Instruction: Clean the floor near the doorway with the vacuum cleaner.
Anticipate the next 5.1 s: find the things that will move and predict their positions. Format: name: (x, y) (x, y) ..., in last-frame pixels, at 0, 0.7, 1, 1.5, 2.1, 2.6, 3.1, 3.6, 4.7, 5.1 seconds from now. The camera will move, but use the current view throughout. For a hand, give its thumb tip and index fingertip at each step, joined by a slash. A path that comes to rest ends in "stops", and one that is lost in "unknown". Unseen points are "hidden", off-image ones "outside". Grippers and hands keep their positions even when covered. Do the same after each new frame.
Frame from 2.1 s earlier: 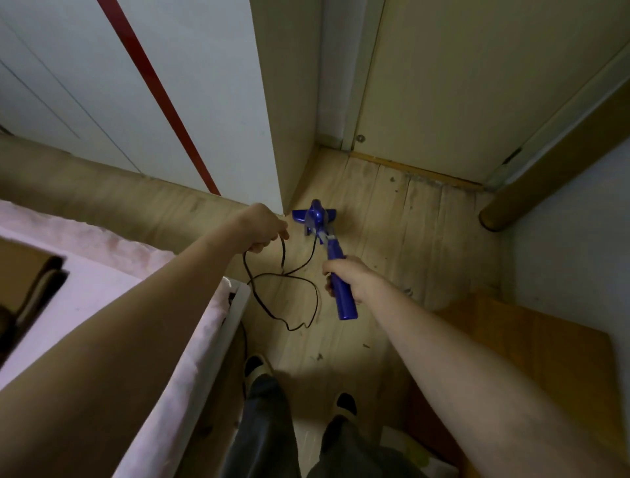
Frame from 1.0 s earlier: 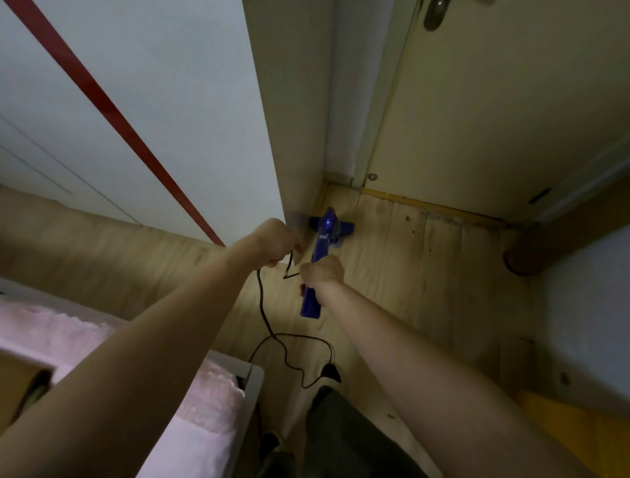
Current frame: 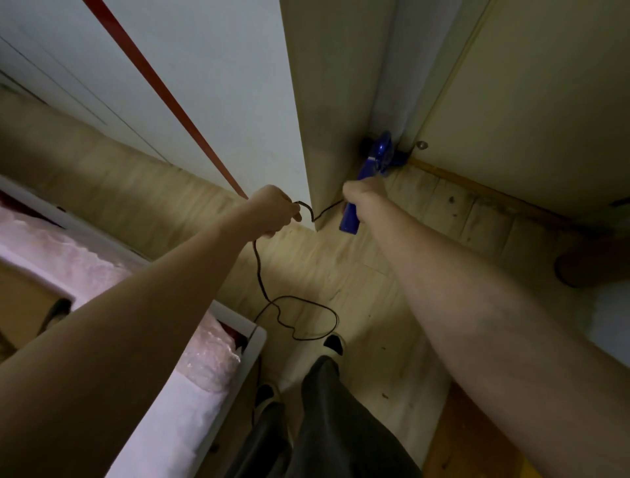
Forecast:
blue stick vacuum cleaner: (375, 163) (378, 211) (363, 266) (316, 425) outside outside outside outside (395, 194) (416, 171)
black power cord: (268, 299) (250, 320) (235, 362) (199, 468) outside outside outside outside (301, 303) (299, 292)
left hand: (298, 208)/(297, 217) (288, 241)/(289, 249) (278, 288)/(279, 290) (246, 407)/(245, 410) outside outside outside (271, 457)/(269, 454) (345, 202)/(339, 208) (337, 199)/(334, 211)
right hand: (346, 192)/(355, 187) (374, 281)/(386, 268) (370, 332)/(380, 315) outside/(353, 477) outside outside outside outside (370, 232)/(378, 227) (404, 219)/(414, 212)

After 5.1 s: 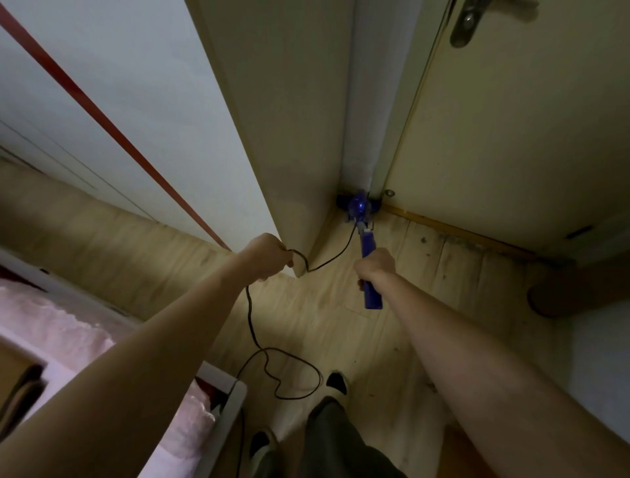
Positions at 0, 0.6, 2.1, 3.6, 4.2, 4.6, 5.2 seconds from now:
blue stick vacuum cleaner: (364, 225) (349, 290) (382, 226) (326, 360) (366, 313) (425, 269) (471, 247)
black power cord: (257, 343) (233, 382) (277, 316) (248, 362) (255, 356) (305, 325) (371, 297)
left hand: (289, 255)/(289, 265) (284, 289)/(284, 299) (322, 230)/(320, 238) (346, 289)/(339, 301) (344, 279)/(341, 284) (392, 246)/(383, 253) (444, 216)/(436, 226)
right hand: (357, 267)/(368, 260) (364, 345)/(374, 329) (369, 265)/(382, 259) (327, 358)/(332, 356) (336, 343)/(341, 338) (403, 297)/(408, 297) (461, 282)/(468, 280)

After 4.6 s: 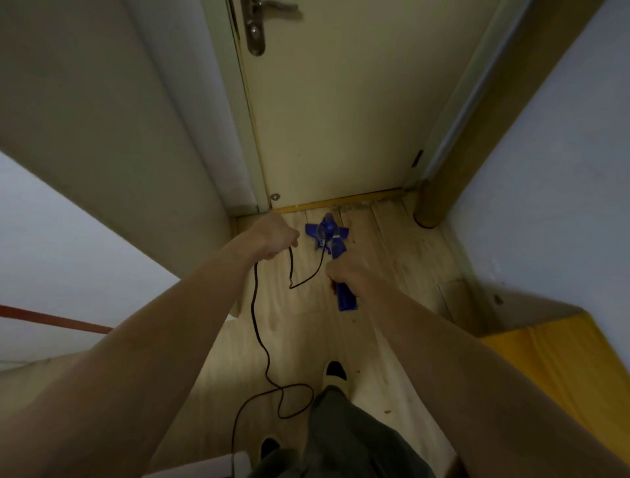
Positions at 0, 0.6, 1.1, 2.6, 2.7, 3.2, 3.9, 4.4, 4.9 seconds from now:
blue stick vacuum cleaner: (333, 239) (354, 204) (364, 186) (346, 349) (349, 335) (370, 241) (377, 211) (368, 265) (346, 333)
black power cord: (264, 348) (305, 287) (316, 276) (272, 406) (275, 398) (298, 345) (331, 313) (301, 360) (270, 410)
left hand: (297, 236)/(293, 246) (322, 191)/(321, 202) (322, 192)/(321, 202) (315, 294)/(312, 304) (316, 289)/(315, 304) (318, 246)/(317, 260) (322, 239)/(332, 247) (311, 268)/(319, 278) (293, 297)/(303, 316)
right hand: (330, 271)/(333, 269) (362, 234)/(366, 230) (380, 211)/(385, 206) (349, 378)/(355, 372) (354, 377)/(356, 373) (375, 290)/(381, 283) (385, 253)/(390, 247) (383, 307)/(386, 303) (353, 363)/(358, 370)

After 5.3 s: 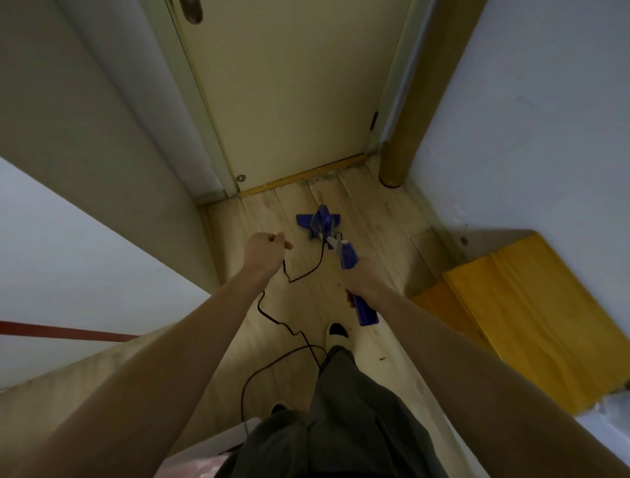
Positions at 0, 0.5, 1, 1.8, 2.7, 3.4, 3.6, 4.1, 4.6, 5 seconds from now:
blue stick vacuum cleaner: (333, 238) (341, 174) (348, 164) (341, 253) (345, 207) (384, 158) (392, 161) (399, 196) (361, 241) (370, 206)
black power cord: (283, 324) (303, 274) (316, 263) (276, 341) (281, 301) (349, 222) (354, 224) (348, 237) (311, 260) (311, 242)
left hand: (280, 230)/(292, 247) (285, 194)/(298, 206) (296, 189)/(306, 200) (282, 231)/(291, 249) (286, 184)/(294, 199) (339, 146)/(348, 156) (351, 146)/(358, 158) (375, 157)/(379, 169) (353, 173)/(351, 181) (348, 163)/(351, 177)
right hand: (342, 274)/(346, 279) (347, 208)/(353, 208) (361, 198)/(367, 196) (358, 277)/(362, 279) (340, 243)/(345, 239) (402, 192)/(404, 191) (411, 192)/(414, 190) (424, 223)/(427, 221) (361, 244)/(371, 248) (360, 225)/(368, 227)

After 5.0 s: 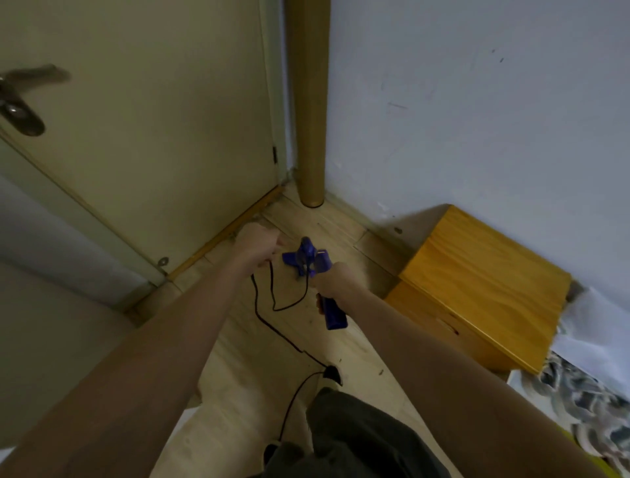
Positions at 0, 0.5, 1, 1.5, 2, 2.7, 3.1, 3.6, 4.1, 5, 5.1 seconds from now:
blue stick vacuum cleaner: (315, 261) (317, 203) (318, 210) (332, 307) (370, 366) outside outside outside outside (382, 346) (378, 327)
black power cord: (275, 329) (291, 273) (285, 303) (299, 431) outside outside outside outside outside (352, 452) (348, 434)
left hand: (276, 233)/(285, 244) (283, 196)/(291, 206) (255, 223)/(266, 230) (256, 340)/(272, 352) (333, 406)/(340, 407) (493, 472)/outside outside (517, 451)/(533, 463) (456, 476)/outside (329, 335)/(338, 339) (324, 318)/(336, 326)
right hand: (315, 285)/(322, 281) (323, 238)/(327, 234) (321, 243)/(326, 239) (336, 352)/(340, 344) (402, 417)/(402, 402) outside outside outside outside (373, 401)/(380, 385) (372, 382)/(376, 368)

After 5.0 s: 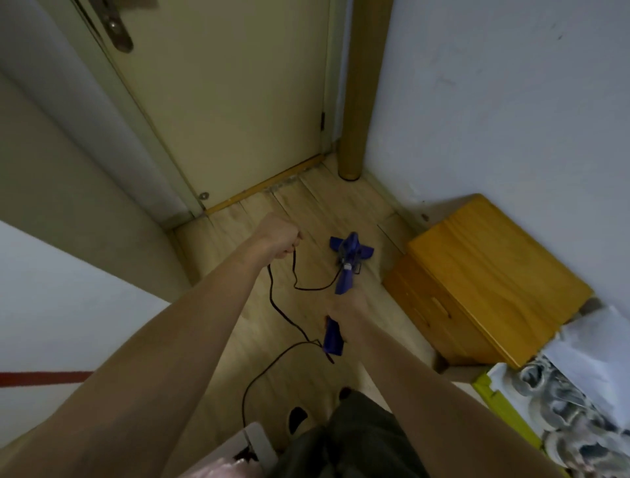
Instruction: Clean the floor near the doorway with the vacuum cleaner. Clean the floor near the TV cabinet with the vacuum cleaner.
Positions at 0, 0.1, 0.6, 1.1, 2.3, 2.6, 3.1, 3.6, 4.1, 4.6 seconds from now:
blue stick vacuum cleaner: (348, 264) (351, 252) (367, 174) (362, 156) (341, 103) (359, 85) (342, 95) (308, 90) (295, 82) (321, 96)
black power cord: (292, 323) (294, 311) (309, 214) (295, 180) (283, 102) (288, 90) (292, 85) (274, 85) (278, 81) (262, 84)
left hand: (299, 230)/(306, 237) (300, 219)/(308, 228) (315, 147)/(321, 153) (323, 112)/(326, 123) (329, 69)/(328, 79) (346, 67)/(340, 81) (346, 76)/(342, 77) (327, 73)/(322, 81) (322, 74)/(318, 83) (321, 63)/(317, 70)
right hand: (327, 305)/(338, 295) (333, 294)/(339, 284) (351, 203)/(356, 198) (351, 186)/(361, 185) (321, 108)/(331, 116) (354, 81)/(360, 88) (325, 102)/(336, 114) (294, 98)/(306, 111) (282, 78)/(287, 87) (302, 101)/(311, 111)

